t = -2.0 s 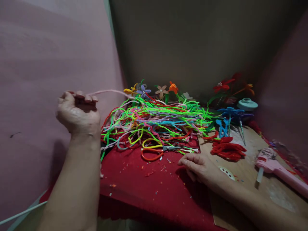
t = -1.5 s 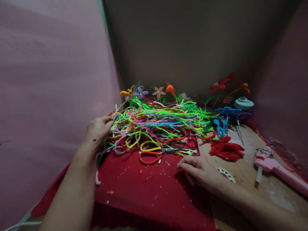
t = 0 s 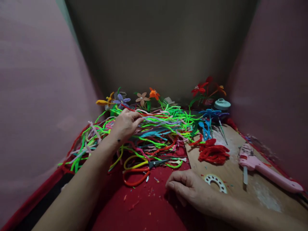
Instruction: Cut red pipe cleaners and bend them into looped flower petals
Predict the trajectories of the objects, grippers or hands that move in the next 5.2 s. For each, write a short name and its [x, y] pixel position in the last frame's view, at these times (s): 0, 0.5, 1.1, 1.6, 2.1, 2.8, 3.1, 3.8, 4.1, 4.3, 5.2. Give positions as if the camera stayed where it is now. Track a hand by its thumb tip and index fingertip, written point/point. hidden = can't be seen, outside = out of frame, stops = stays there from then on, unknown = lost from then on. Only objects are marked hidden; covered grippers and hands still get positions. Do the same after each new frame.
neon green pipe cleaner: hidden hidden hidden hidden hidden hidden hidden hidden hidden [156, 116] [154, 108]
left hand: [143, 119]/[143, 120] [152, 135]/[151, 134] [149, 129]/[146, 132] [152, 133]/[149, 136] [150, 137]/[150, 135] [149, 133]/[149, 130] [150, 133]/[150, 126] [146, 143]/[148, 143] [150, 135]/[153, 132] [149, 131]/[152, 127] [148, 134]/[151, 133]
right hand: [167, 184]/[167, 197] [167, 185]/[166, 196] [168, 185]/[167, 195] [167, 185]/[166, 195] [167, 184]/[166, 195] [168, 184]/[166, 196] [168, 185]/[167, 196] [168, 186]/[169, 198] [173, 150]/[169, 155] [164, 122]/[158, 123] [166, 104]/[165, 109]

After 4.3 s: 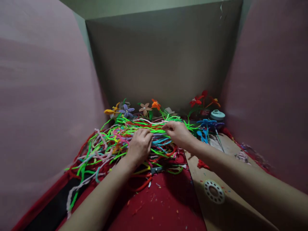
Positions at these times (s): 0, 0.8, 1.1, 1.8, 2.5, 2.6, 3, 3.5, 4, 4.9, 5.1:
neon green pipe cleaner: [159, 124] [157, 117] [173, 78] [157, 128] [149, 137] [149, 137] [149, 139] [148, 139] [150, 137] [148, 137] [146, 136]
left hand: [153, 138]/[155, 134] [151, 141]/[154, 140] [150, 140]/[154, 137] [146, 140]/[148, 141] [158, 141]/[159, 148] [159, 142]/[159, 149] [156, 140]/[151, 145] [152, 139]/[147, 140] [162, 144]/[164, 145] [156, 139]/[158, 141] [153, 137]/[154, 138]
right hand: [166, 129]/[161, 130] [168, 114]/[166, 118] [176, 96]/[177, 101] [162, 133]/[163, 137] [164, 147]/[163, 151] [164, 150]/[162, 156] [168, 160]/[165, 164] [174, 162]/[164, 150] [175, 156]/[171, 156] [171, 174]/[171, 172] [170, 172]/[172, 172]

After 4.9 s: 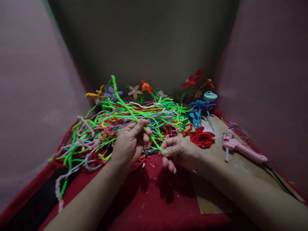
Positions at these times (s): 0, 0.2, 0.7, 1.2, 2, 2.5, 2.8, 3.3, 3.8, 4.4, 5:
neon green pipe cleaner: [136, 119] [134, 118] [153, 127] [160, 134] [163, 136] [163, 138] [163, 141] [164, 138] [163, 143] [162, 141] [164, 143]
left hand: [145, 121]/[148, 123] [141, 119]/[144, 120] [153, 127]/[151, 127] [159, 131]/[159, 135] [161, 133]/[160, 138] [163, 136]/[161, 140] [167, 139]/[166, 138] [171, 144]/[172, 147] [166, 136]/[165, 133] [164, 137]/[163, 137] [163, 135]/[157, 144]
right hand: [162, 155]/[162, 153] [162, 153]/[164, 152] [166, 135]/[160, 128] [168, 131]/[166, 132] [169, 129]/[167, 134] [165, 137]/[162, 146] [164, 145]/[162, 155] [168, 158]/[161, 166] [169, 168]/[166, 178] [163, 142]/[165, 146] [163, 140]/[166, 147]

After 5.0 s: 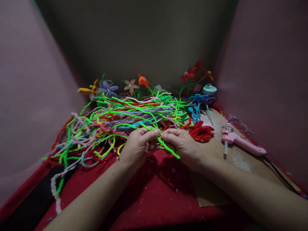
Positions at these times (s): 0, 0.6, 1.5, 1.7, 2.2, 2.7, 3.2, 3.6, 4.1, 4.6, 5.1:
neon green pipe cleaner: [161, 139] [163, 137] [166, 135] [164, 136] [173, 156] [179, 157] [177, 158] [175, 160] [163, 147] [158, 128] [154, 130]
left hand: [161, 130]/[154, 140] [162, 136]/[162, 138] [163, 136]/[164, 138] [162, 135]/[162, 141] [153, 125]/[149, 130] [150, 120]/[148, 127] [152, 120]/[155, 123] [156, 125]/[158, 131] [175, 154]/[178, 138] [166, 135]/[162, 134] [155, 127]/[155, 124]
right hand: [160, 136]/[164, 142] [164, 136]/[164, 143] [165, 139]/[167, 146] [164, 140]/[166, 148] [160, 137]/[158, 146] [161, 136]/[160, 144] [162, 135]/[160, 144] [161, 137]/[159, 146] [174, 122]/[171, 128] [164, 132]/[164, 142] [162, 135]/[159, 136]

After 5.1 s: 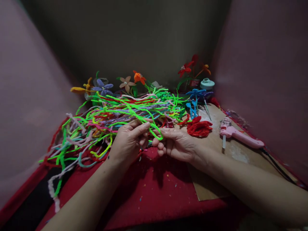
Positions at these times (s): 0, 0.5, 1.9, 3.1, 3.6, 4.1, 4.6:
neon green pipe cleaner: [150, 127] [150, 126] [154, 135] [158, 131] [154, 131] [151, 141] [156, 129]
left hand: [151, 124]/[152, 121] [155, 126]/[153, 133] [156, 128]/[149, 138] [159, 132]/[158, 135] [155, 139]/[153, 140] [157, 135]/[153, 141] [158, 136]/[152, 143]
right hand: [159, 132]/[156, 133] [156, 136]/[158, 136] [156, 135]/[156, 139] [160, 135]/[160, 136] [159, 140]/[161, 144] [162, 138]/[160, 142] [162, 141]/[161, 146]

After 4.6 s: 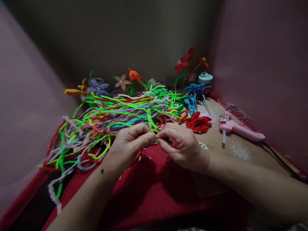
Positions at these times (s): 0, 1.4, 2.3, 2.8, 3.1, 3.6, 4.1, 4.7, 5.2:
neon green pipe cleaner: [153, 128] [155, 140] [156, 143] [158, 139] [155, 138] [155, 138] [155, 143] [155, 143] [159, 131]
left hand: [156, 135]/[150, 143] [153, 136]/[148, 145] [153, 134]/[152, 135] [156, 131]/[156, 137] [155, 129]/[151, 136] [156, 131]/[158, 133] [157, 133]/[155, 139] [156, 131]/[153, 139] [155, 132]/[155, 126]
right hand: [159, 140]/[158, 145] [156, 141]/[153, 145] [153, 145]/[157, 146] [154, 145]/[156, 149] [154, 145]/[154, 153] [152, 144]/[153, 154] [151, 142]/[154, 153] [152, 141]/[156, 153] unknown

